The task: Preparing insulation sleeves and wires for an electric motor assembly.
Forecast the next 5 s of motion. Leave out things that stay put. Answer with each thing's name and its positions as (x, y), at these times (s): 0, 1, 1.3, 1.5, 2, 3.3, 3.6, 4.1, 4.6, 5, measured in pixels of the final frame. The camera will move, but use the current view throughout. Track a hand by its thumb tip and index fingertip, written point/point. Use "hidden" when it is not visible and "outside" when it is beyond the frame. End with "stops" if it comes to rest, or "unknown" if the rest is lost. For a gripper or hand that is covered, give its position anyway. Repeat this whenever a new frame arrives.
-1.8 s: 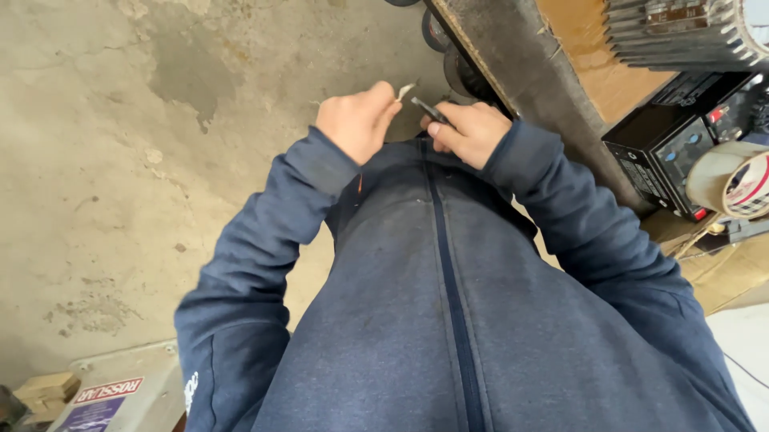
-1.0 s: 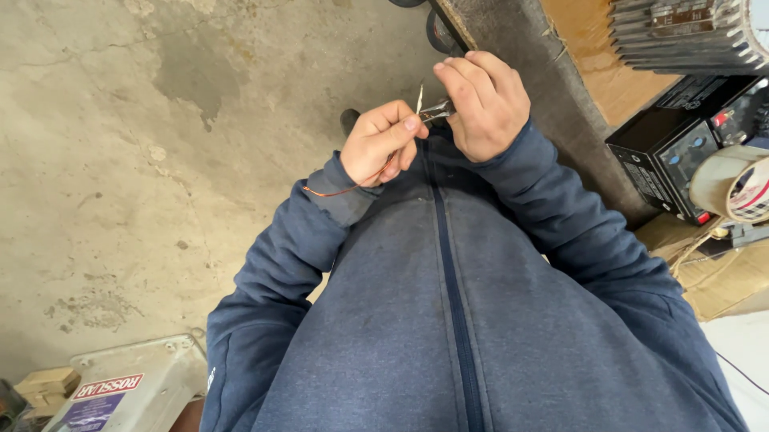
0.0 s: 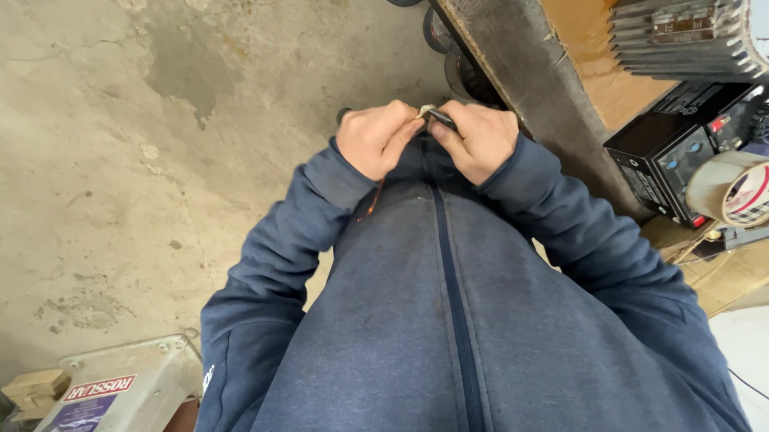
red-handled pliers: (442, 118) (463, 109) (467, 110) (474, 110) (468, 138) (486, 168) (490, 188) (476, 138) (469, 145) (466, 154)
copper wire: (380, 187) (387, 181) (389, 184) (382, 193) (363, 223) (448, 175) (463, 190) (372, 206) (379, 206) (382, 215)
white insulation sleeve with frayed threads: (424, 109) (424, 113) (430, 117) (438, 119) (443, 149) (461, 179) (476, 197) (427, 118) (442, 130) (445, 140)
left hand: (419, 121)/(412, 121) (420, 128)/(417, 138) (422, 133)/(423, 138) (421, 133)/(427, 134) (422, 153)/(425, 143) (429, 174)/(439, 163) (444, 188)/(454, 176) (411, 134)/(423, 147) (422, 145)/(432, 165) (424, 154)/(433, 169)
right hand: (433, 126)/(439, 120) (436, 124)/(437, 109) (439, 124)/(441, 118) (446, 126)/(442, 122) (462, 158)/(449, 137) (500, 169)/(478, 149) (491, 210)/(475, 220) (469, 163)/(456, 152) (474, 145)/(465, 116) (463, 158)/(464, 137)

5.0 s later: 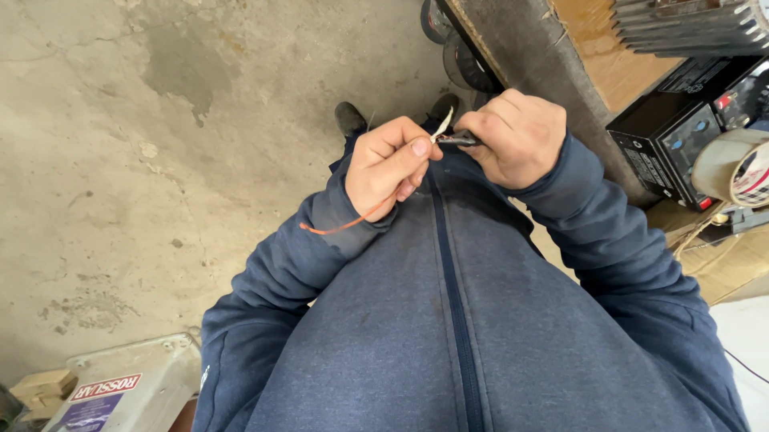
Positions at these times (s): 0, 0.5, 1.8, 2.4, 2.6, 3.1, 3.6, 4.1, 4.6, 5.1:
red-handled pliers: (464, 139) (460, 157) (474, 126) (455, 140) (458, 143) (457, 149) (440, 143) (470, 119) (458, 127) (445, 111)
copper wire: (380, 204) (394, 223) (388, 200) (359, 225) (355, 234) (387, 214) (384, 217) (380, 196) stops
white insulation sleeve with frayed threads: (442, 125) (447, 144) (445, 151) (436, 156) (438, 155) (441, 159) (436, 155) (421, 132) (423, 144) (418, 139)
left hand: (421, 140)/(430, 156) (425, 153)/(432, 166) (405, 157)/(421, 151) (412, 163)/(408, 159) (411, 161)/(409, 155) (417, 177)/(409, 165) (413, 181)/(412, 167) (406, 150)/(406, 141) (409, 157)/(410, 150) (409, 151)/(409, 147)
right hand: (461, 144)/(462, 121) (463, 152)/(464, 141) (449, 155)/(451, 154) (435, 165)/(435, 153) (430, 165)/(435, 154) (435, 167)/(439, 156) (427, 171)/(425, 159) (448, 147)/(442, 136) (436, 145)/(432, 146) (425, 127)/(425, 127)

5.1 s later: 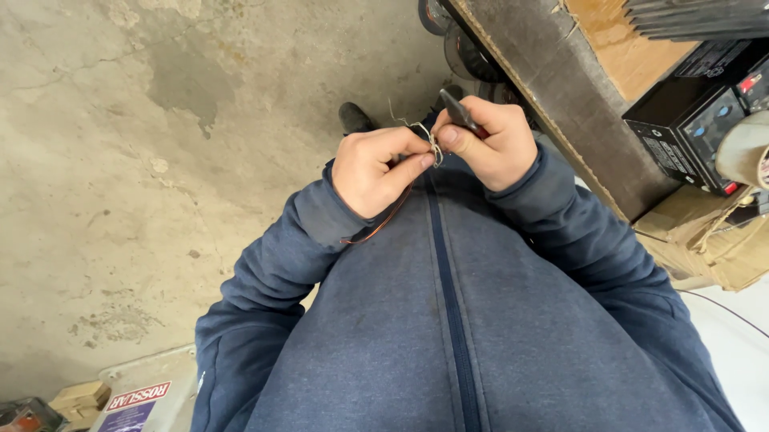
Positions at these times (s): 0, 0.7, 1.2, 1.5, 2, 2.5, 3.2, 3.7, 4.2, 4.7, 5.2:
red-handled pliers: (460, 115) (459, 116) (467, 115) (461, 121) (509, 180) (530, 156) (554, 64) (438, 126) (467, 123) (453, 129) (444, 120)
copper wire: (395, 209) (401, 199) (407, 193) (404, 192) (376, 199) (335, 177) (317, 185) (391, 132) (356, 221) (364, 221) (360, 227)
white insulation sleeve with frayed threads: (435, 146) (437, 137) (432, 137) (424, 131) (449, 156) (426, 121) (360, 84) (401, 118) (413, 133) (408, 127) (420, 141)
left hand: (426, 160)/(426, 155) (426, 146)/(426, 142) (421, 144)/(420, 134) (416, 141)/(413, 134) (400, 128)/(397, 117) (330, 97)/(330, 83) (326, 99)/(331, 87) (380, 134)/(387, 122) (391, 142)/(395, 132) (395, 146)/(395, 135) (396, 151)/(397, 143)
right hand: (441, 134)/(440, 132) (446, 141)/(438, 140) (447, 138)/(440, 138) (438, 151)/(437, 145) (510, 210)/(492, 206) (519, 182)/(500, 165) (510, 110)/(513, 54) (418, 130)/(418, 110) (426, 127)/(438, 115) (423, 138)/(433, 125) (428, 148)/(418, 131)

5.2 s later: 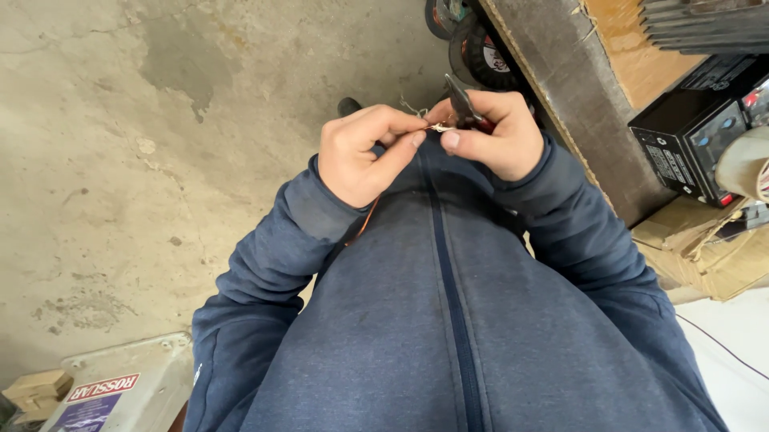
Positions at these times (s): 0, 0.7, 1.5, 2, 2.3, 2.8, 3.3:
red-handled pliers: (464, 108) (470, 115) (481, 90) (478, 139) (469, 146) (494, 90) (535, 60)
copper wire: (373, 209) (365, 196) (380, 191) (361, 191) (345, 146) (321, 123) (381, 186)
white insulation sleeve with frayed threads: (440, 127) (444, 134) (446, 129) (439, 131) (432, 144) (439, 110) (455, 85)
left hand: (415, 134)/(418, 126) (416, 139)/(419, 135) (420, 140)/(423, 138) (401, 120)/(403, 117) (363, 90)/(368, 76) (300, 71)/(298, 59) (410, 156)/(414, 150)
right hand: (446, 135)/(436, 118) (454, 149)/(447, 138) (457, 111)/(454, 104) (452, 141)/(456, 129) (446, 155)/(447, 143) (464, 114)/(458, 111) (507, 80)/(502, 72)

